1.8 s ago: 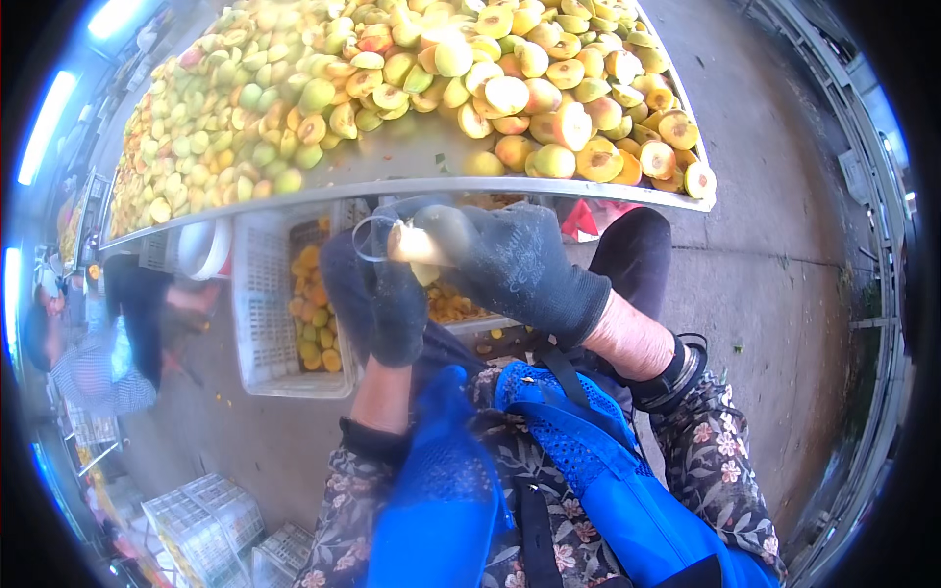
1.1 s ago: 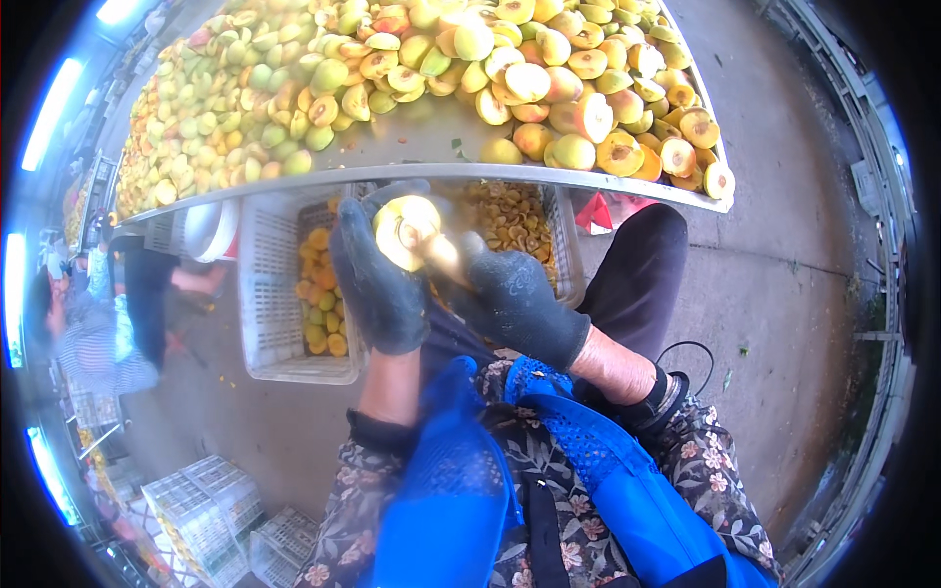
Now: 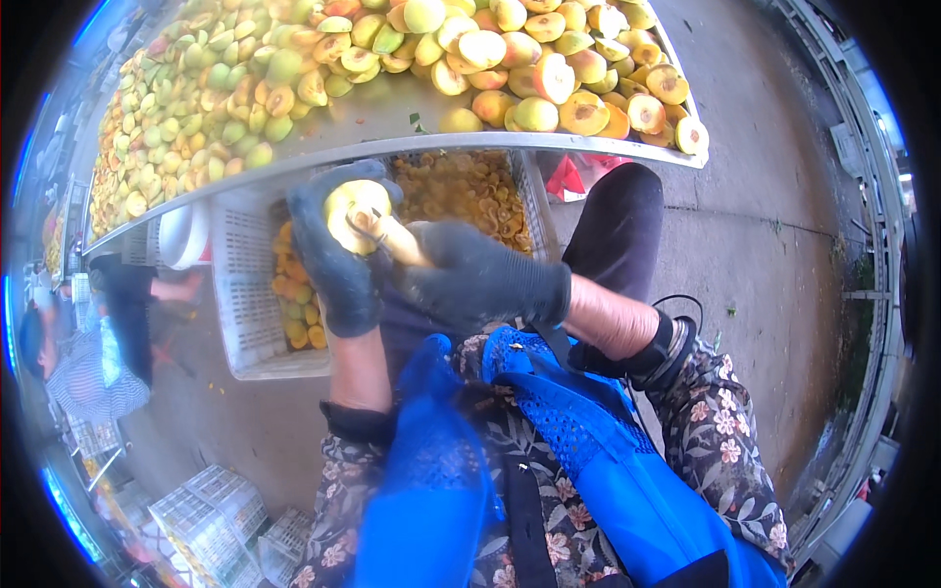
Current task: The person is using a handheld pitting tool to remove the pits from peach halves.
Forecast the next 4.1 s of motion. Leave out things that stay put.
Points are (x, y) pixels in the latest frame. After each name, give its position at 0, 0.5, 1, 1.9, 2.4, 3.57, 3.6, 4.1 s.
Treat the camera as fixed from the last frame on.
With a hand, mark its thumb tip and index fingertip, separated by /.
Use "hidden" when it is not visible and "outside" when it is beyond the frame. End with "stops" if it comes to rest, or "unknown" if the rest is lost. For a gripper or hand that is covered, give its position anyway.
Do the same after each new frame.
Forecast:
wooden-handled pitting tool: (397, 240) (387, 253) (394, 252) (514, 261) (515, 262) (437, 224) (437, 222) (419, 247)
yellow peach half: (460, 122) (460, 122) (460, 122) (410, 97) (387, 87) (410, 208) (410, 204) (386, 210)
left hand: (369, 187)/(353, 179) (280, 176)/(354, 166) (289, 184)/(327, 163) (444, 137)/(445, 118) (399, 99)/(388, 91) (367, 179)/(363, 153) (372, 177)/(368, 152) (287, 182)/(362, 137)
right hand: (404, 275)/(404, 259) (401, 288)/(397, 270) (396, 289)/(394, 280) (518, 275)/(523, 266) (516, 278)/(524, 270) (454, 254)/(452, 230) (454, 257)/(456, 236) (428, 285)/(426, 271)

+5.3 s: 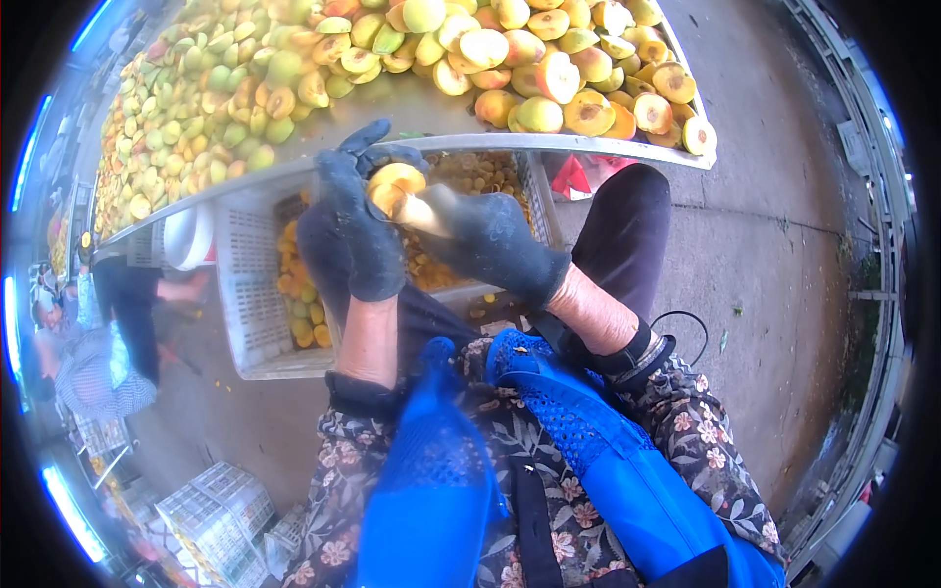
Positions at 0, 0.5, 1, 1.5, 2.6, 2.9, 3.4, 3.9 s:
wooden-handled pitting tool: (418, 215) (389, 218) (463, 220) (420, 246) (536, 242) (535, 224) (485, 172) (466, 204)
yellow peach half: (396, 190) (386, 186) (311, 227) (395, 236) hidden hidden hidden hidden
yellow peach half: hidden hidden hidden hidden hidden (422, 104) (435, 176) (400, 215)
left hand: (329, 153)/(384, 129) (324, 161)/(373, 137) (243, 221)/(290, 186) (357, 210)/(388, 190) (437, 39)/(456, 19) (417, 100)/(411, 82) (449, 189)/(421, 138) (403, 214)/(373, 187)
right hand: (426, 235)/(428, 200) (399, 233)/(386, 208) (453, 242)/(461, 227) (400, 264)/(400, 246) (532, 258)/(539, 260) (527, 252)/(528, 236) (471, 220)/(466, 202) (469, 242)/(460, 230)

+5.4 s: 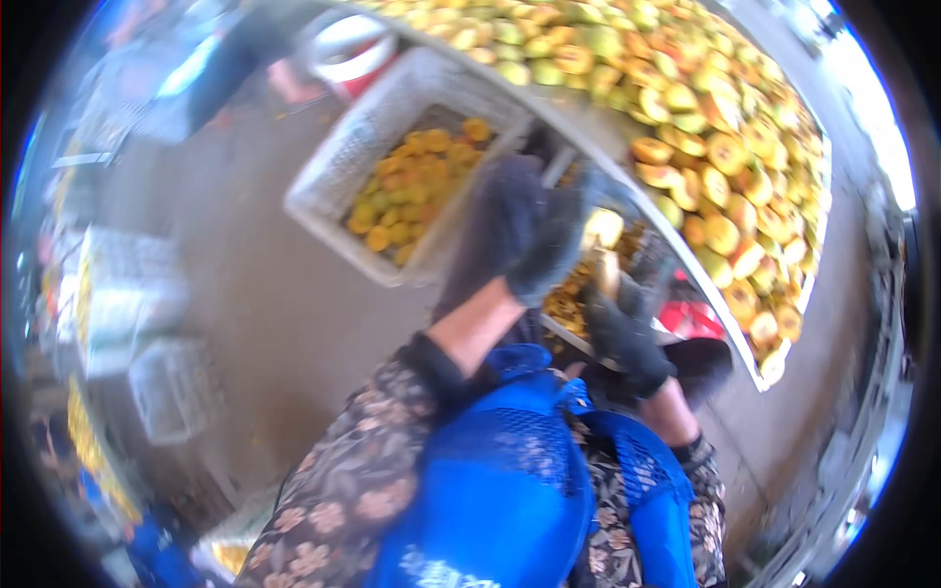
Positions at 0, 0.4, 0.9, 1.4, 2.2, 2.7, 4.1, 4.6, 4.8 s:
wooden-handled pitting tool: (606, 272) (635, 295) (603, 285) (564, 274) (643, 285) (668, 274) (631, 342) (680, 253) (642, 266)
yellow peach half: (601, 229) (632, 252) (594, 240) (550, 228) (628, 221) (655, 234) hidden hidden hidden
orange-yellow peach half: (651, 150) (651, 150) (651, 150) (651, 150) (651, 150) (651, 150) hidden (663, 214) (649, 217)
left hand: (615, 197)/(626, 200) (625, 217)/(638, 227) (632, 208)/(625, 190) (544, 168)/(582, 192) (621, 173)/(659, 192) (648, 174)/(672, 196) (665, 165)/(654, 143) (656, 227)/(668, 184) (660, 184)/(654, 165)
right hand: (589, 291)/(584, 288) (611, 314)/(606, 297) (592, 276)/(591, 261) (537, 300)/(536, 295) (624, 308)/(622, 294) (640, 269)/(659, 246) (620, 353)/(627, 344) (670, 253)/(663, 238) (629, 277)/(638, 255)

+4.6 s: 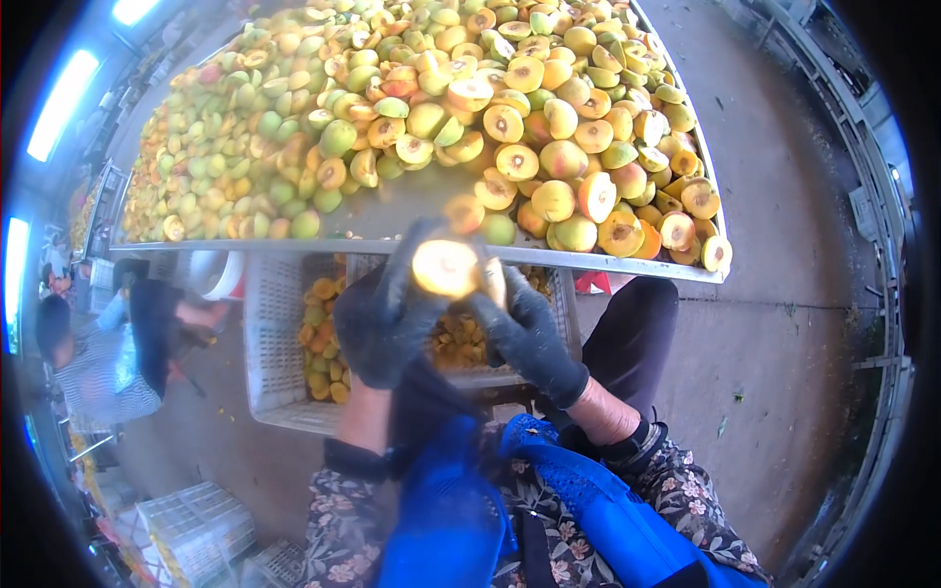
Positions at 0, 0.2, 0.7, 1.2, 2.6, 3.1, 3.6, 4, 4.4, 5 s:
wooden-handled pitting tool: (494, 282) (468, 322) (453, 334) (444, 332) (441, 347) (435, 335) (522, 316) (529, 341) (543, 336) (482, 298)
orange-yellow peach half: (445, 269) (424, 292) (426, 316) (423, 313) (417, 320) (404, 295) (384, 296) hidden hidden hidden
orange-yellow peach half: (465, 213) (465, 213) (465, 213) (465, 213) (465, 213) (465, 213) (465, 213) (465, 213) (468, 208) (444, 305)
left hand: (443, 290)/(431, 238) (389, 276)/(404, 236) (414, 294)/(419, 256) (431, 296)/(422, 254) (341, 290)/(424, 261) (362, 270)/(407, 248) (317, 287)/(373, 256) (307, 263)/(295, 242) (469, 228)/(457, 201) (408, 282)/(410, 240)
right hand: (476, 298)/(471, 280) (460, 345)/(460, 314) (454, 362)/(441, 316) (444, 363)/(441, 343) (434, 378)/(439, 380) (442, 361)/(447, 358) (508, 338)/(511, 320) (525, 358)/(538, 344) (536, 355)/(543, 342) (465, 313)/(475, 285)

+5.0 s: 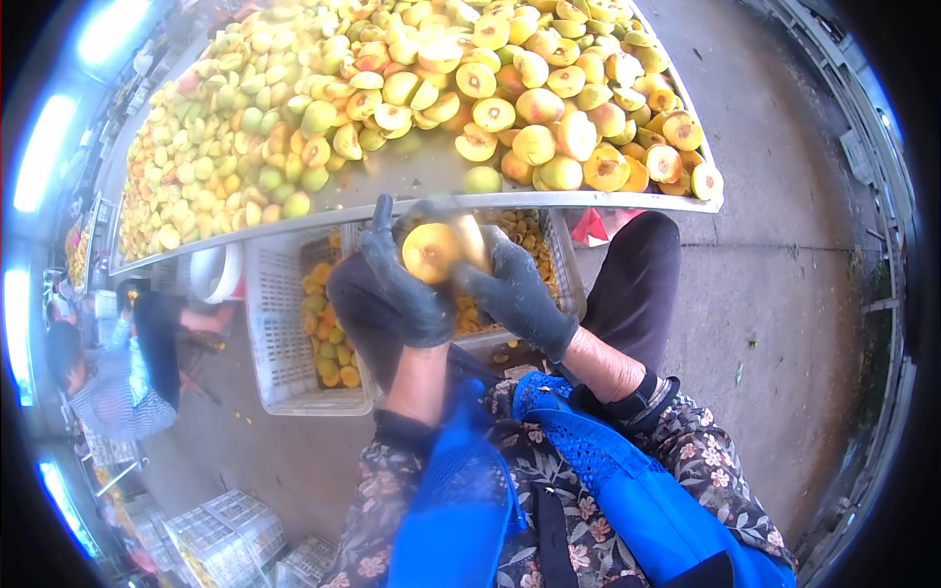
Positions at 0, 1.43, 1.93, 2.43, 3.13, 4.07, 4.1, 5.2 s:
wooden-handled pitting tool: (469, 243) (463, 251) (505, 244) (530, 257) (496, 288) (452, 328) (450, 323) (511, 264)
orange-yellow peach half: (431, 251) (425, 233) (477, 263) (521, 257) (437, 265) (413, 314) (416, 309) (323, 290)
left hand: (391, 232)/(392, 197) (425, 237)/(427, 208) (462, 257)/(475, 218) (526, 288)/(515, 219) (450, 246)/(410, 206) (365, 288)/(395, 236) (363, 285)/(403, 237) (274, 279)/(298, 252)
right hand: (453, 259)/(461, 231) (473, 315)/(465, 301) (486, 261)/(483, 253) (517, 277)/(500, 264) (495, 311)/(500, 283) (451, 359)/(438, 329) (450, 358)/(441, 329) (517, 280)/(521, 266)

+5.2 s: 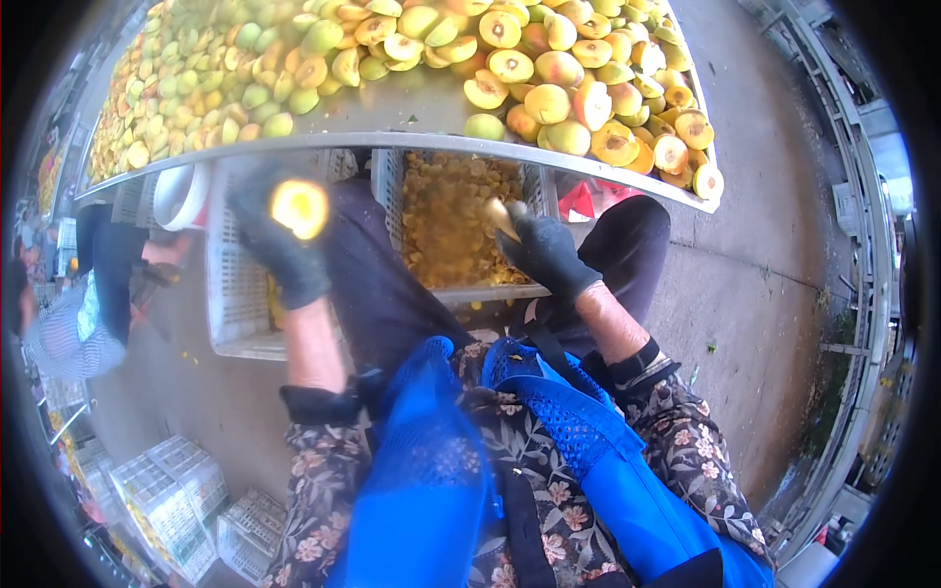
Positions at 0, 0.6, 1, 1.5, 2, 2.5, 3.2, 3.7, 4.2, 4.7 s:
wooden-handled pitting tool: (500, 218) (528, 264) (526, 229) (452, 205) (446, 229) (450, 236) (490, 224) (523, 264) (508, 164) (437, 205)
green-skinned peach half: (484, 126) (460, 109) (447, 96) (426, 173) (429, 192) (446, 199) (335, 181) hidden hidden hidden
yellow peach half: (485, 90) (485, 90) (485, 90) (485, 90) (485, 90) (485, 90) (485, 90) (481, 85) (480, 144) (415, 189)
left hand: (247, 190)/(278, 164) (471, 134)/(452, 101) (454, 89)/(450, 73) (369, 139)/(429, 127) (428, 161)/(440, 147) (401, 120)/(469, 158) (269, 169)/(332, 129) (490, 104)/(469, 73) (488, 187)/(496, 136) (370, 174)/(420, 155)
right hand: (504, 235)/(510, 221) (525, 282)/(533, 275) (520, 253)/(532, 244) (454, 254)/(449, 190) (448, 271)/(456, 263) (449, 275)/(432, 266) (492, 251)/(499, 235) (522, 283)/(529, 272) (498, 180)/(489, 189) (438, 243)/(448, 218)

